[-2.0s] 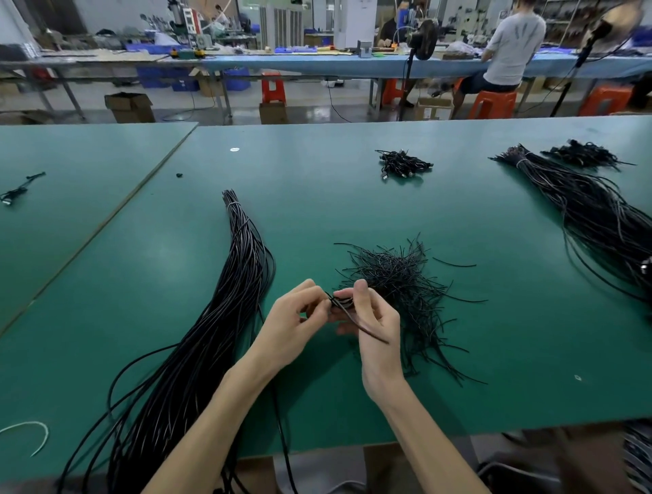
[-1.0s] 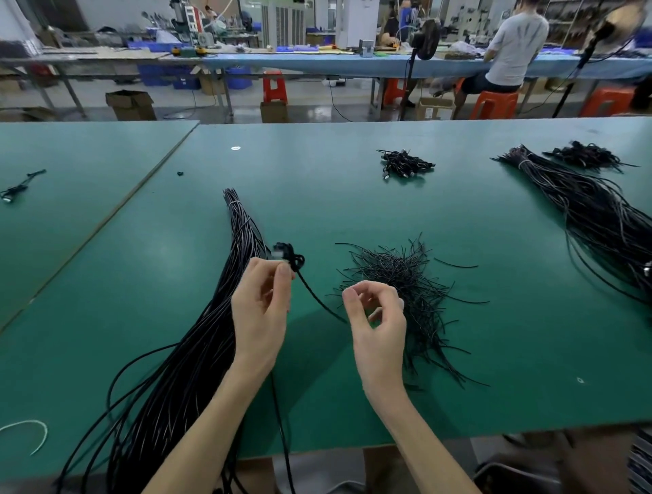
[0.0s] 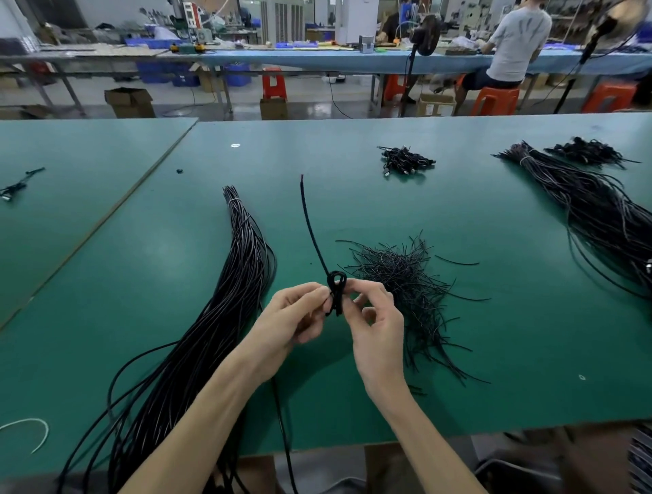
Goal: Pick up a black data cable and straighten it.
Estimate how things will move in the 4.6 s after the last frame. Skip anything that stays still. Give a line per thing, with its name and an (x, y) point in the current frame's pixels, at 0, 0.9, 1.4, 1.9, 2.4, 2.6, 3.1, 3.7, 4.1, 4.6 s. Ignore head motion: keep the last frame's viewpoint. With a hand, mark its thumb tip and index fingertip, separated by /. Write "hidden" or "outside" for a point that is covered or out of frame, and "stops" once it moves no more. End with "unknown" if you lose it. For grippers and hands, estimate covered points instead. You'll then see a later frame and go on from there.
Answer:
left hand: (327, 291)/(325, 314) (321, 291)/(321, 297) (330, 298)/(326, 316) (332, 288)/(331, 301) (324, 291)/(319, 292) (320, 286)/(314, 297) (327, 301)/(323, 315) (320, 283)/(315, 305) (321, 282)/(320, 305) (324, 289)/(332, 289)
right hand: (341, 298)/(336, 284) (329, 297)/(332, 292) (342, 312)/(342, 300) (337, 293)/(336, 289) (332, 293)/(332, 296) (327, 299)/(330, 296) (338, 311)/(337, 303) (329, 303)/(329, 297) (326, 304)/(329, 294) (328, 305)/(334, 303)

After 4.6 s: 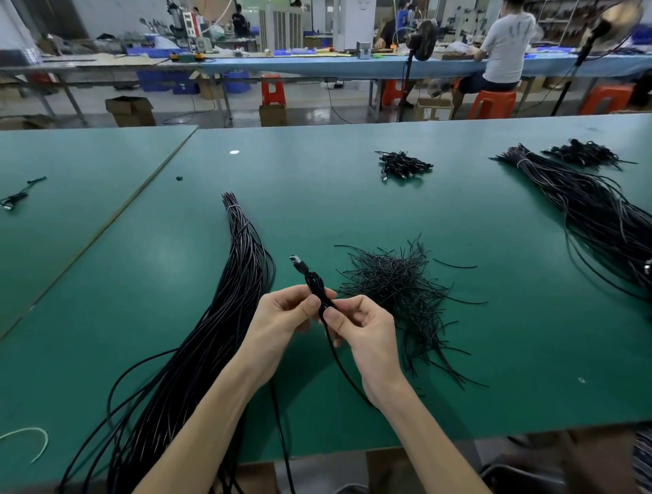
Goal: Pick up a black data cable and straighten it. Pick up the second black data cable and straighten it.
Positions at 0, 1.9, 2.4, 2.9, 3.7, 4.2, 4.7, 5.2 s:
black USB data cable: (323, 298) (474, 284) stops
black USB data cable: hidden hidden hidden hidden (277, 271) (295, 270) (337, 314) (322, 301)
left hand: (321, 294)/(330, 294) (464, 286)/(456, 283) (291, 262)/(285, 254) (264, 272)/(254, 272) (279, 270)/(275, 275) (303, 268)/(294, 273) (334, 325)/(329, 315) (293, 306)/(290, 316)

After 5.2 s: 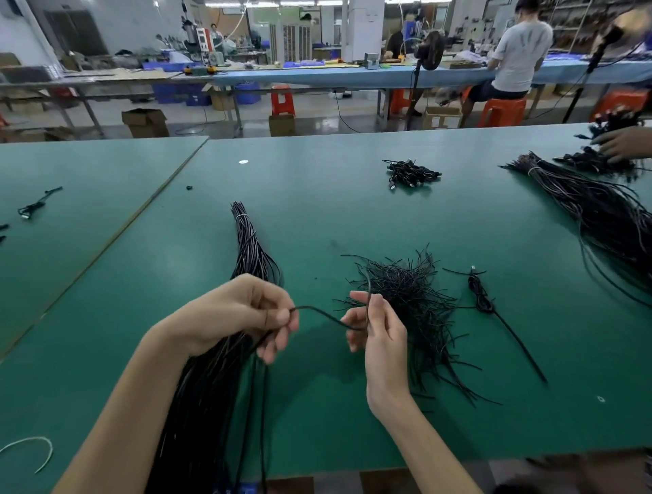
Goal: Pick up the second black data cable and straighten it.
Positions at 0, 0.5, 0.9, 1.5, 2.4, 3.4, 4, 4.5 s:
black USB data cable: (324, 313) (329, 264) (355, 246) (385, 248) (397, 264) (396, 269) stops
left hand: (294, 317)/(291, 328) (330, 248)/(338, 249) (340, 273)/(352, 274) (333, 360)/(332, 365) (321, 282)/(338, 295) (298, 260)/(321, 278) (294, 252)/(336, 273) (314, 272)/(338, 286)
right hand: (376, 295)/(350, 298) (318, 316)/(310, 325) (346, 305)/(334, 314) (358, 300)/(350, 310) (344, 308)/(350, 315) (335, 311)/(338, 325) (345, 306)/(342, 322) (345, 309)/(343, 322)

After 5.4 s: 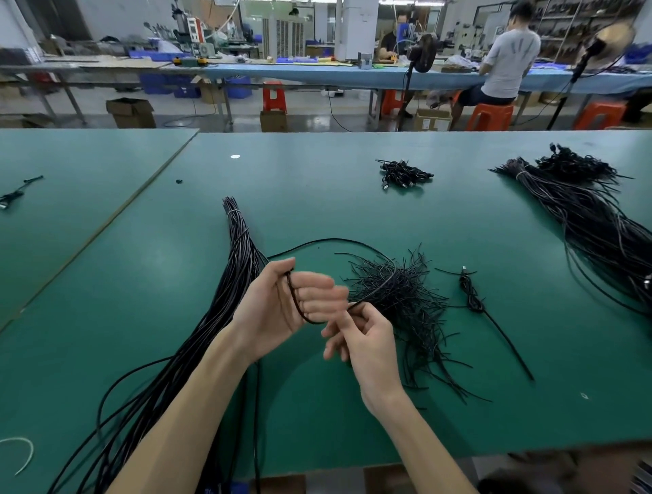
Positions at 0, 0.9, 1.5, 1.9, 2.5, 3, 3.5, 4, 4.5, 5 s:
black USB data cable: (394, 269) (365, 321) (339, 319) (308, 306) (319, 325) (337, 325) (323, 306) (318, 296) (320, 297) (328, 333)
left hand: (302, 264)/(341, 288) (313, 269)/(334, 290) (301, 262)/(344, 289) (279, 252)/(318, 261) (322, 271)/(303, 320) (346, 308)/(348, 350) (327, 279)/(343, 290) (302, 256)/(346, 265) (297, 250)/(300, 290) (350, 322)/(333, 363)
right hand: (337, 307)/(335, 321) (339, 301)/(310, 291) (323, 312)/(304, 302) (323, 314)/(308, 300) (343, 306)/(338, 312) (351, 313)/(350, 318) (329, 315)/(332, 315) (331, 304)/(329, 321) (345, 302)/(334, 316) (346, 307)/(336, 303)

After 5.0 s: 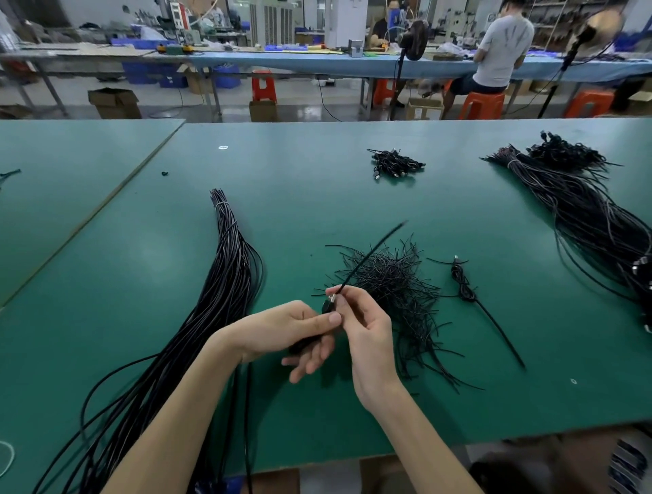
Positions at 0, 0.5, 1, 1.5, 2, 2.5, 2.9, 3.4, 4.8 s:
black USB data cable: (319, 326) (312, 315) (305, 301) (281, 284) (287, 287) (289, 284) (311, 298) (306, 298) (319, 292)
left hand: (341, 314)/(324, 357) (330, 283)/(342, 327) (319, 272)/(331, 303) (271, 249)/(296, 259) (280, 248)/(307, 254) (271, 243)/(271, 267) (301, 253)/(294, 289) (313, 259)/(315, 302) (314, 264)/(312, 299)
right hand: (337, 299)/(327, 295) (335, 296)/(332, 291) (316, 308)/(308, 306) (313, 310)/(312, 309) (312, 308)/(311, 315) (309, 309)/(303, 314) (319, 305)/(309, 297) (321, 302)/(316, 299) (330, 301)/(328, 300)

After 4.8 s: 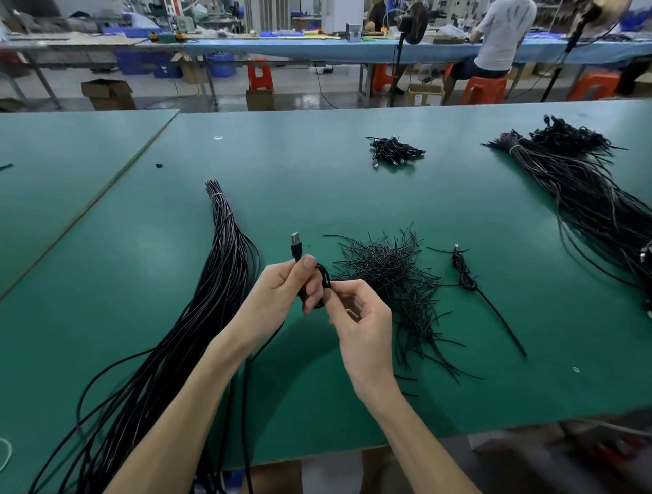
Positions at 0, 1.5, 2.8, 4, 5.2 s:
left hand: (310, 254)/(309, 291) (301, 248)/(300, 288) (310, 285)/(317, 269) (322, 284)/(314, 297) (320, 279)/(311, 293)
right hand: (328, 292)/(326, 291) (309, 308)/(323, 268) (318, 301)/(322, 271) (313, 307)/(319, 277) (313, 300)/(303, 323)

